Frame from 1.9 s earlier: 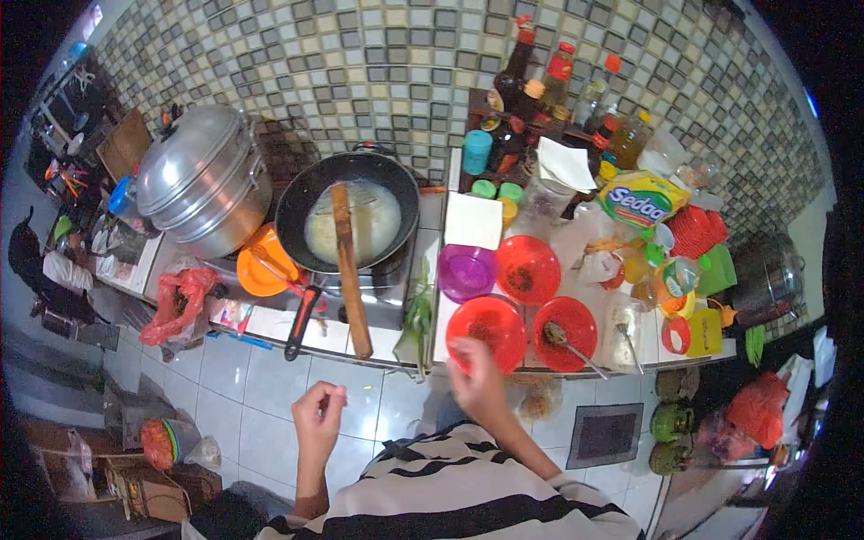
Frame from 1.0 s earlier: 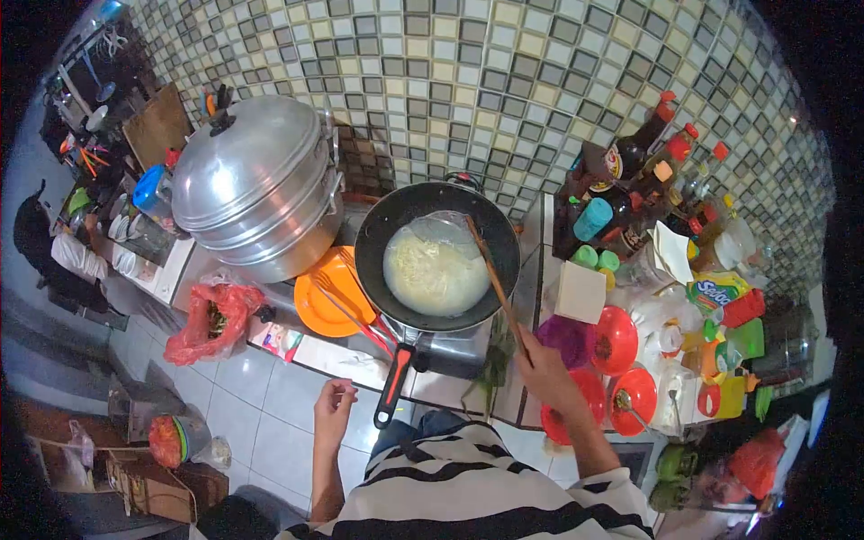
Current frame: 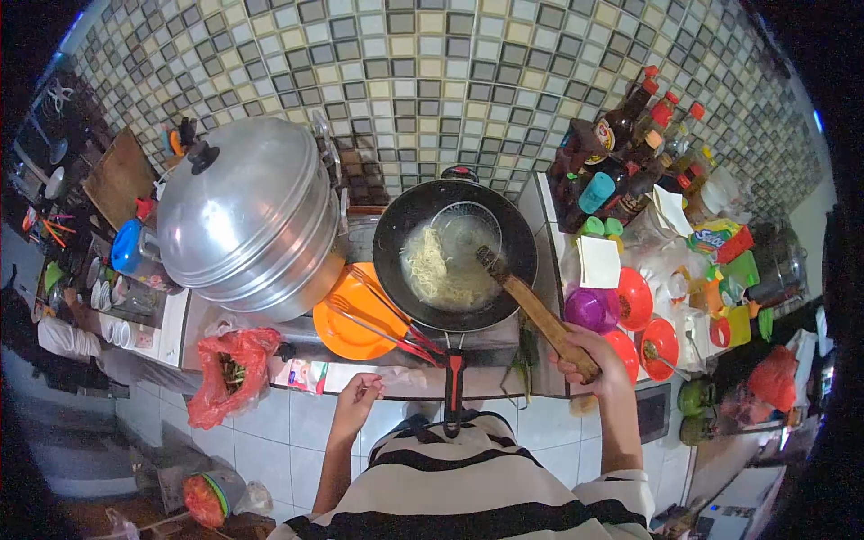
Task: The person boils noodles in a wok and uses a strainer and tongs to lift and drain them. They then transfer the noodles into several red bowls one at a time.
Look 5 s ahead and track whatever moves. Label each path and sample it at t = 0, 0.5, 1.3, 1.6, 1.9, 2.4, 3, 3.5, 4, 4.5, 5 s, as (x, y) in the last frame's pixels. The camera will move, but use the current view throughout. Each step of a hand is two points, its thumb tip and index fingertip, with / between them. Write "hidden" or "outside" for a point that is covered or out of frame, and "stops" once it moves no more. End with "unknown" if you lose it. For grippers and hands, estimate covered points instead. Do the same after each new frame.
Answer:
wire strainer with wooden handle: (508, 281) (528, 257) (502, 301) (504, 302) (518, 280) (523, 278) (512, 296) (494, 305) (509, 317) stops
pale yellow noodles: (431, 269) (438, 267) (430, 282) (429, 282) (444, 258) (460, 223) (474, 217) (471, 221) (489, 247) stops
left hand: (377, 383)/(380, 378) (390, 381)/(394, 380) (436, 403)/(432, 402) (421, 402)/(423, 405) (411, 399)/(414, 401) (467, 373)/(474, 379) (512, 374)/(513, 372) (486, 380)/(489, 372) (480, 410)/(480, 383) (481, 405)/(484, 386) (468, 426)/(479, 404)
right hand: (571, 332)/(557, 328) (555, 342)/(556, 316) (544, 360)/(534, 346) (565, 346)/(546, 339) (581, 337)/(560, 327) (557, 355)/(542, 336) (493, 395)/(508, 370) (472, 381)/(472, 366) (397, 366)/(397, 358) (388, 359)/(389, 353) (405, 363)/(408, 361)

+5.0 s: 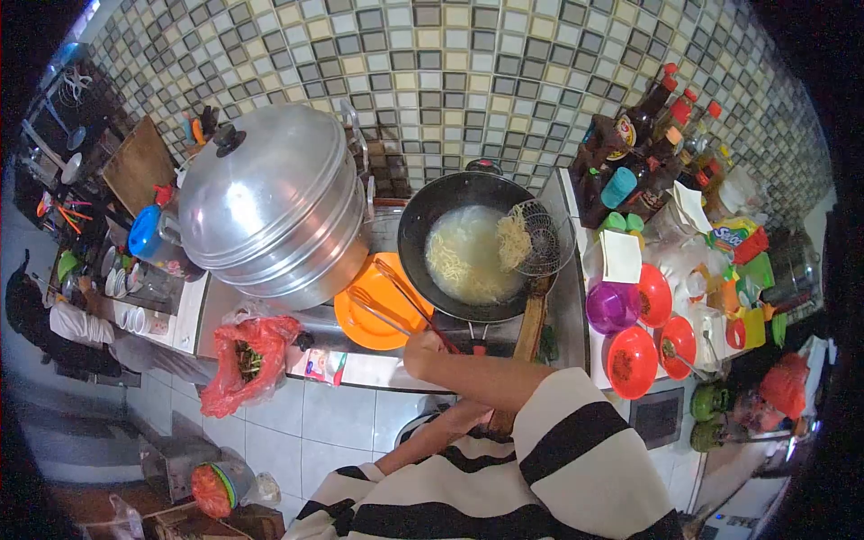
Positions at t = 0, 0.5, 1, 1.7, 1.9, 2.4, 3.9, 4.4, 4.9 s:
wire strainer with wooden handle: (535, 302) (537, 302) (524, 306) (459, 271) (451, 256) (447, 243) (470, 257) (475, 287) (423, 252)
metal tongs with red handles: (405, 313) (400, 323) (425, 298) (565, 274) (569, 280) (569, 284) (569, 276) (586, 270) (563, 267)
pale yellow noodles: (512, 239) (515, 242) (509, 238) (498, 253) (498, 263) (498, 263) (514, 260) (516, 265) (501, 251)
left hand: (490, 417)/(501, 395) (521, 375)/(524, 369) (511, 378)/(512, 375) (434, 346)/(425, 342) (424, 331)/(413, 323) (406, 325)/(397, 303) (456, 319)/(443, 311) (453, 350)/(450, 350) (415, 318)/(404, 321)
right hand: (427, 354)/(429, 353) (412, 355)/(413, 348) (446, 323)/(449, 311) (591, 326)/(598, 311) (593, 333)/(600, 316) (584, 330)/(597, 313) (581, 317)/(583, 316) (601, 314)/(598, 315) (582, 304)/(584, 300)

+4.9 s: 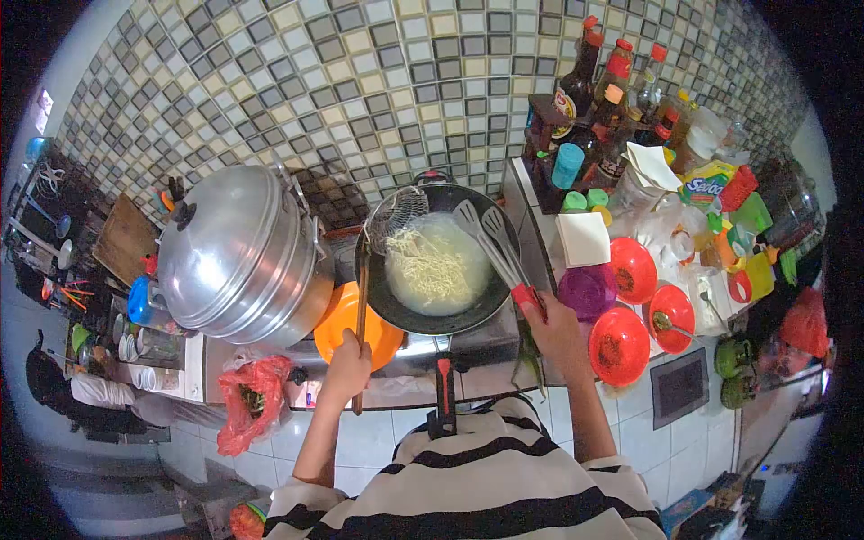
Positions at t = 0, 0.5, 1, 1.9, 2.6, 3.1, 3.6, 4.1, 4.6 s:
wire strainer with wooden handle: (365, 281) (378, 294) (376, 281) (406, 312) (365, 306) (367, 313) (393, 314) (386, 307) (381, 292)
metal tongs with red handles: (505, 267) (496, 266) (500, 264) (488, 267) (472, 300) (458, 314) (459, 274) (496, 247) (510, 272)
pale yellow noodles: (432, 266) (432, 271) (431, 271) (442, 286) (432, 284) (417, 286) (430, 288) (425, 270) (418, 241)
left hand: (367, 344)/(360, 348) (383, 361)/(370, 356) (385, 355)/(371, 351) (414, 379)/(407, 379) (370, 375)/(359, 372) (372, 382)/(367, 385) (390, 374)/(387, 371) (381, 364)/(382, 360) (365, 350)/(375, 354)
right hand: (529, 303)/(536, 297) (517, 303)/(527, 296) (522, 295)/(535, 289) (517, 283)/(530, 280) (506, 309)/(516, 310) (487, 324)/(496, 339) (490, 291)/(504, 286) (528, 273)/(548, 274) (550, 291)/(543, 325)

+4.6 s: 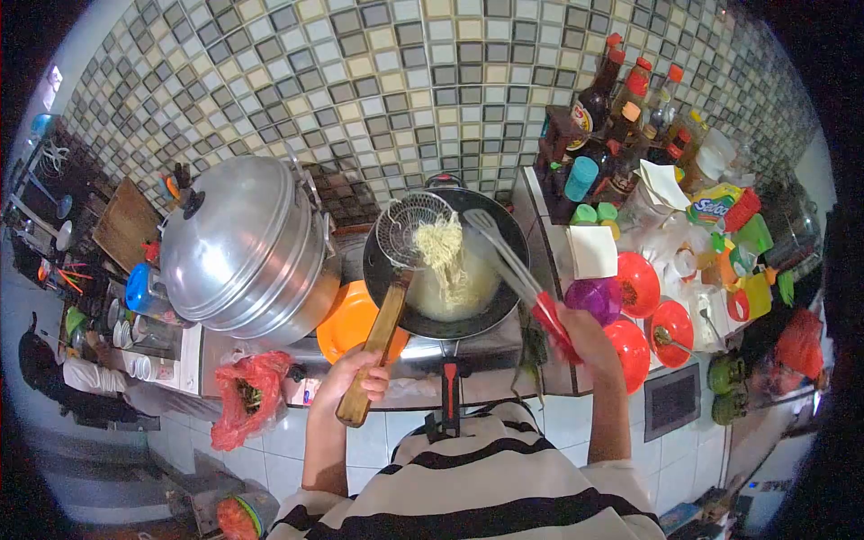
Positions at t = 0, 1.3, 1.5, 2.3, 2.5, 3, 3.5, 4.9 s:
wire strainer with wooden handle: (396, 294) (398, 302) (403, 306) (424, 323) (425, 323) (439, 319) (437, 313) (410, 309)
metal tongs with red handles: (524, 281) (473, 277) (477, 281) (470, 289) (485, 290) (499, 257) (503, 248) (503, 268)
pale yellow noodles: (439, 246) (434, 241) (437, 248) (447, 271) (456, 272) (467, 268) (455, 261) (421, 251)
left hand: (376, 352)/(386, 356) (398, 368)/(403, 366) (407, 370)/(409, 370) (410, 371)/(420, 372) (401, 371)/(412, 370) (394, 366)/(408, 370) (392, 367)/(405, 367) (407, 380)/(410, 376)
right hand: (562, 302)/(552, 335) (491, 305)/(472, 321) (496, 308)/(481, 331) (490, 317)/(512, 325) (513, 316)/(542, 324) (532, 274)/(561, 258) (547, 263)/(576, 257) (534, 292)/(519, 313)

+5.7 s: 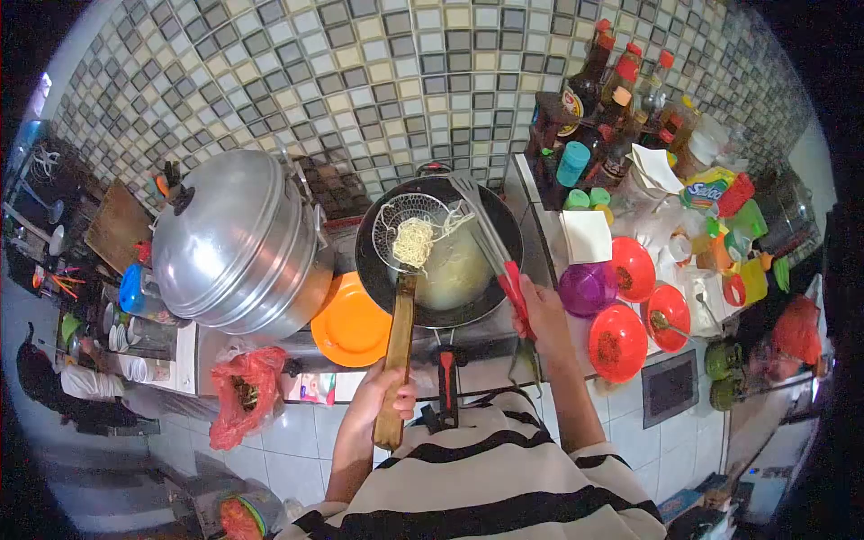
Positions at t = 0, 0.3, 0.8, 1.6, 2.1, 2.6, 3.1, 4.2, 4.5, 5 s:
wire strainer with wooden handle: (404, 300) (400, 304) (411, 308) (375, 285) (419, 304) (439, 315) (436, 308) (446, 308) stops
metal tongs with red handles: (495, 254) (474, 237) (474, 273) (520, 270) (523, 260) (524, 248) (525, 237) (521, 235) (518, 233) (513, 189)
pale yellow noodles: (413, 242) (409, 248) (420, 263) (385, 227) (443, 263) (472, 268) (462, 248) (468, 264) stops
left hand: (403, 368)/(408, 366) (399, 367)/(401, 365) (398, 366)/(410, 371) (385, 347)/(382, 344) (420, 370)/(418, 366) (424, 360)/(433, 364) (389, 347)/(406, 350) (450, 368)/(450, 362) (431, 352)/(444, 353) (426, 350)/(441, 353)
right hand: (526, 277)/(516, 302) (516, 273)/(513, 298) (514, 286)/(532, 295) (560, 287)/(561, 316) (568, 285)/(563, 311) (568, 268)/(560, 294) (569, 261)/(561, 289) (564, 262)/(555, 287) (565, 260)/(554, 287) (580, 221)/(575, 249)

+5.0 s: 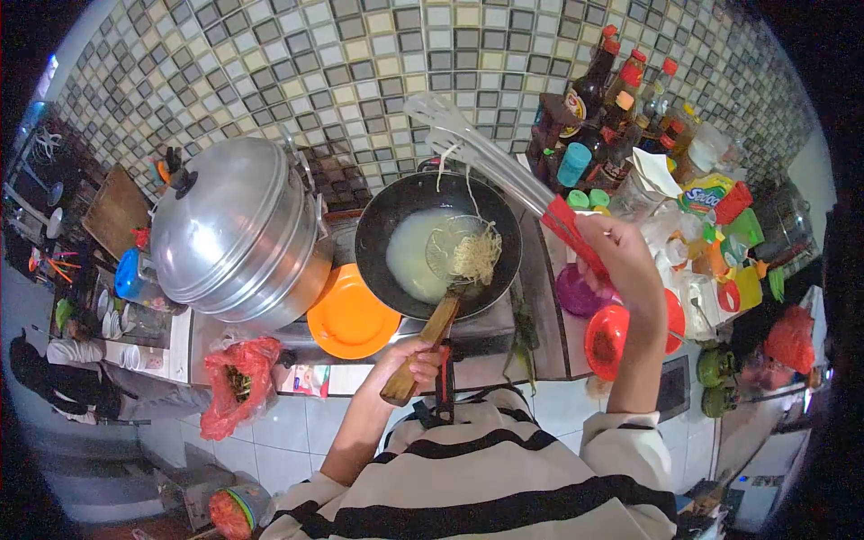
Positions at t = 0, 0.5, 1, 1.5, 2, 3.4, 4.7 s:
wire strainer with wooden handle: (447, 305) (437, 305) (436, 307) (422, 291) (399, 273) (432, 295) (452, 298)
metal tongs with red handles: (518, 182) (500, 259) (493, 222) (535, 179) (538, 202) (514, 168) (515, 175)
pale yellow noodles: (474, 255) (461, 258) (461, 260) (450, 240) (420, 229) (463, 249) (475, 255)
left hand: (425, 340)/(440, 344) (431, 351)/(438, 350) (431, 360)/(433, 355) (402, 347)/(413, 349) (405, 335)/(404, 330) (409, 342)/(418, 339) (448, 345)/(446, 342)
right hand: (583, 215)/(576, 243) (540, 267)/(561, 257) (540, 220)/(540, 215) (587, 201)/(599, 215) (592, 234)/(596, 243) (582, 208)/(577, 219) (584, 218)/(575, 225)

